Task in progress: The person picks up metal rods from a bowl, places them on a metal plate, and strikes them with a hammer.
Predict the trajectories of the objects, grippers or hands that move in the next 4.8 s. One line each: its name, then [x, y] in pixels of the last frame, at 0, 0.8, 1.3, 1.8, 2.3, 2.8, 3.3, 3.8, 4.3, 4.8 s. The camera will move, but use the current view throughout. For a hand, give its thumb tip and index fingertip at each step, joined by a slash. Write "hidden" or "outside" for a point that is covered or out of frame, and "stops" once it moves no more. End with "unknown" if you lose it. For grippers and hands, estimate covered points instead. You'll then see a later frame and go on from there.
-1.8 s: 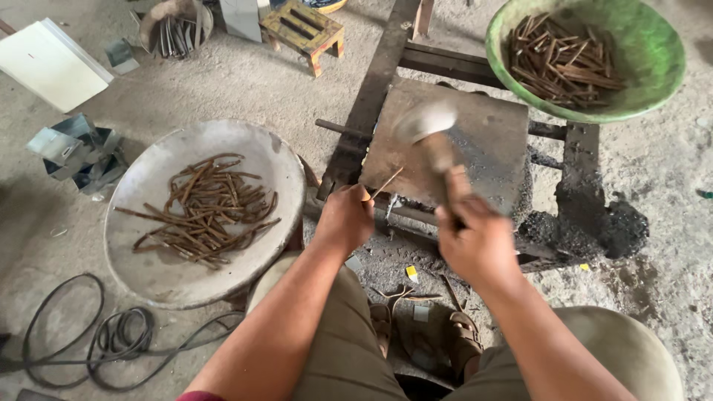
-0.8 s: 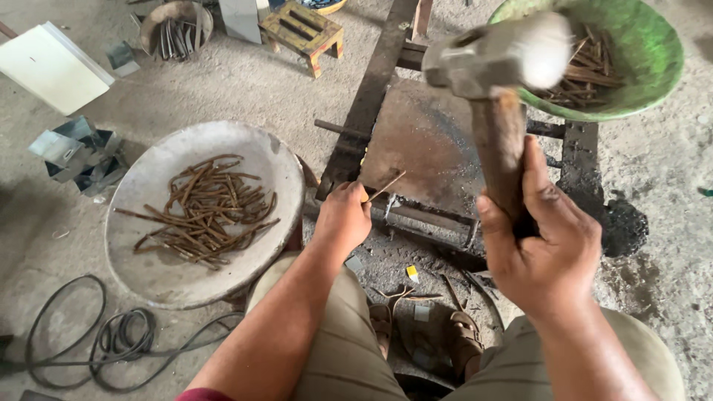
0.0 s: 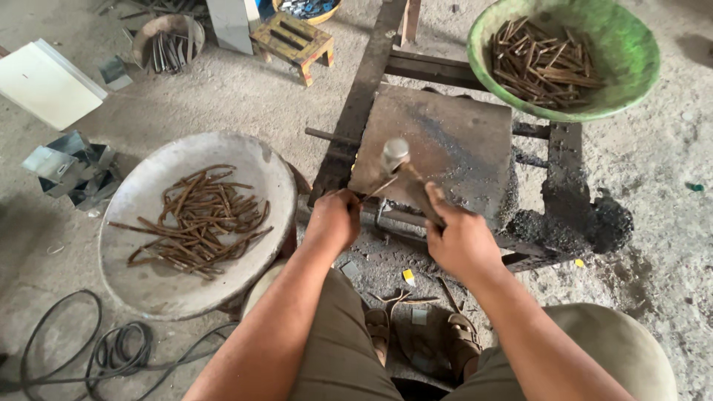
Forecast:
wooden-handled hammer: [417, 190] [437, 159] [433, 207] [440, 202] [429, 197] [439, 202] [435, 203] [427, 202] [434, 195] [401, 188]
short rusty metal rod: [377, 190] [373, 191] [373, 194] [509, 57] hidden hidden hidden hidden hidden hidden
short rusty metal rod: hidden hidden hidden hidden hidden hidden hidden [312, 204] [373, 180] [370, 189]
left hand: [355, 204]/[357, 204] [356, 201]/[356, 204] [358, 202]/[360, 203] [483, 83]/[465, 70] [266, 207]/[265, 200] [196, 238]/[175, 241] [186, 255]/[187, 258] [295, 220]/[300, 223] [360, 195]/[359, 196] [365, 198]/[360, 203]
right hand: [428, 223]/[428, 181] [441, 214]/[461, 171] [432, 236]/[443, 209] [441, 228]/[454, 195] [436, 233]/[444, 197] [449, 234]/[465, 204] [441, 234]/[457, 204] [429, 236]/[441, 203] [440, 240]/[453, 192] [419, 231]/[409, 180]

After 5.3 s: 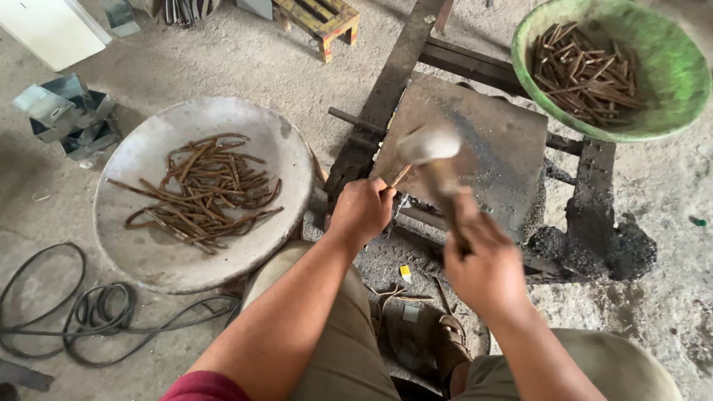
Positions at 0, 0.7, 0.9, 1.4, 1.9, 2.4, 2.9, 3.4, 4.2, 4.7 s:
wooden-handled hammer: [442, 184] [444, 189] [550, 154] [520, 151] [489, 159] [447, 181] [449, 187] [456, 175] [479, 169] [488, 173]
left hand: [392, 189]/[383, 192] [396, 190]/[387, 191] [395, 191]/[385, 192] [393, 193]/[384, 194] [393, 193]/[386, 199] [396, 192]/[388, 200] [395, 200]/[391, 203] [394, 201]/[384, 207] stops
right hand: [462, 228]/[484, 186] [458, 238]/[460, 190] [513, 225]/[559, 181] [499, 220]/[530, 172] [488, 221]/[507, 185] [461, 233]/[474, 183] [457, 241]/[470, 193] [476, 220]/[485, 178] [483, 235]/[498, 188] [488, 226]/[510, 177]

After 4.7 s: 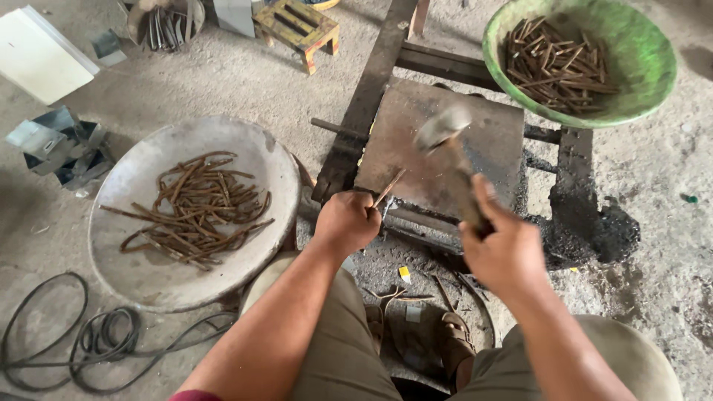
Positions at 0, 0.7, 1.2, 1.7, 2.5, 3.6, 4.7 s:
wooden-handled hammer: [459, 170] [473, 143] [460, 199] stops
short rusty metal rod: [387, 189] [385, 189] [384, 179] [405, 193] [653, 33] hidden hidden
left hand: [372, 207]/[367, 214] [370, 209]/[365, 212] [377, 201]/[373, 199] [389, 219]/[382, 220] [388, 237]/[387, 233] [211, 240]/[223, 229] [364, 211]/[365, 206]
right hand: [465, 222]/[479, 173] [476, 213]/[494, 167] [460, 235]/[476, 193] [455, 238]/[478, 210] [583, 161]/[664, 134] [481, 217]/[485, 187] [428, 235]/[438, 195]

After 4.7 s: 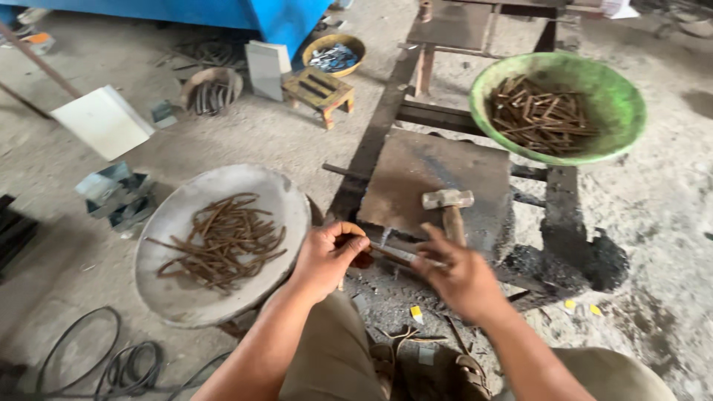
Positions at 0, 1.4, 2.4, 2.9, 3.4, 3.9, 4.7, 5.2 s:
wooden-handled hammer: [453, 226] [477, 183] [421, 206] [427, 209] [431, 215] [437, 203] [453, 180] [443, 187]
thin rusty metal rod: [392, 253] [394, 218] [393, 218] [396, 216] [395, 220] stops
left hand: [364, 241]/[365, 238] [380, 232]/[375, 234] [380, 234]/[375, 239] [380, 235]/[376, 239] [376, 238]/[375, 239] stops
right hand: [420, 262]/[429, 227] [466, 219]/[490, 176] [426, 246]/[434, 203] [433, 241]/[436, 200] [438, 248]/[442, 208] [439, 236]/[443, 207] [459, 225]/[474, 180] [451, 238]/[469, 197]

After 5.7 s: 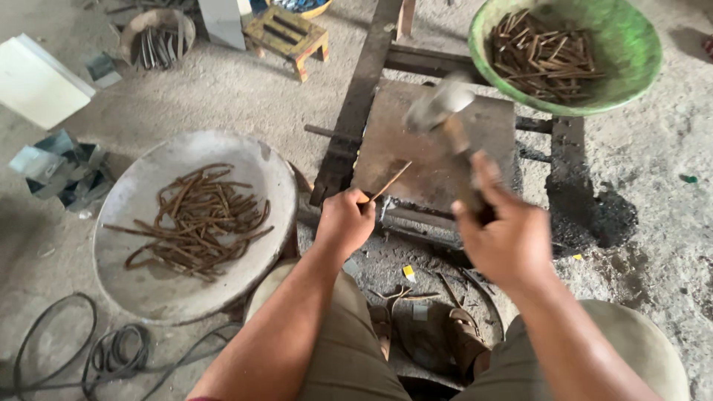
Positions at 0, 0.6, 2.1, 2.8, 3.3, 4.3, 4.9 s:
wooden-handled hammer: [459, 150] [454, 146] [407, 194] [429, 174] [439, 193] stops
thin rusty metal rod: [390, 183] [391, 177] [377, 190] [384, 183] [398, 228] hidden hidden
left hand: [372, 201]/[365, 203] [376, 197]/[368, 199] [370, 199]/[366, 205] [368, 210]/[366, 217] [372, 243]/[365, 241] [144, 231]/[146, 232] [192, 231]/[197, 219]
right hand: [464, 207]/[483, 157] [456, 217]/[476, 166] [422, 227]/[425, 189] [432, 214]/[443, 178] [422, 237]/[426, 192] [502, 202]/[529, 163] [496, 214]/[512, 177]

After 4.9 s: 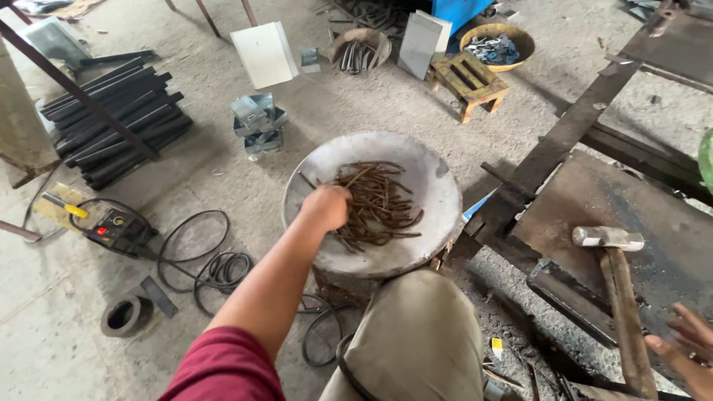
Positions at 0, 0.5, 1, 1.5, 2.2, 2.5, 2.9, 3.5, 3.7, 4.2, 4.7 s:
wooden-handled hammer: [621, 290] [621, 290] [628, 293] [640, 293] outside [598, 267] outside outside outside outside outside
bent rusty metal rod: hidden [384, 197] [539, 241] [530, 244] [539, 237] [530, 240] [543, 238] [544, 240] [543, 239] [537, 239] [534, 244]
left hand: [342, 209]/[348, 201] [388, 203]/[394, 190] [520, 234]/[516, 232] [509, 252]/[499, 254] [513, 248]/[505, 251] [509, 248]/[506, 247] [514, 250]/[511, 251] [513, 257]/[513, 255] [513, 258]/[514, 257] [516, 251]/[507, 256] [517, 256]/[504, 265]
right hand: [643, 338]/[681, 308] [645, 345]/[674, 309] [599, 338]/[640, 310] [618, 321]/[610, 298] outside [594, 338]/[616, 305] outside outside [701, 316]/[687, 331] outside [664, 332]/[692, 319]

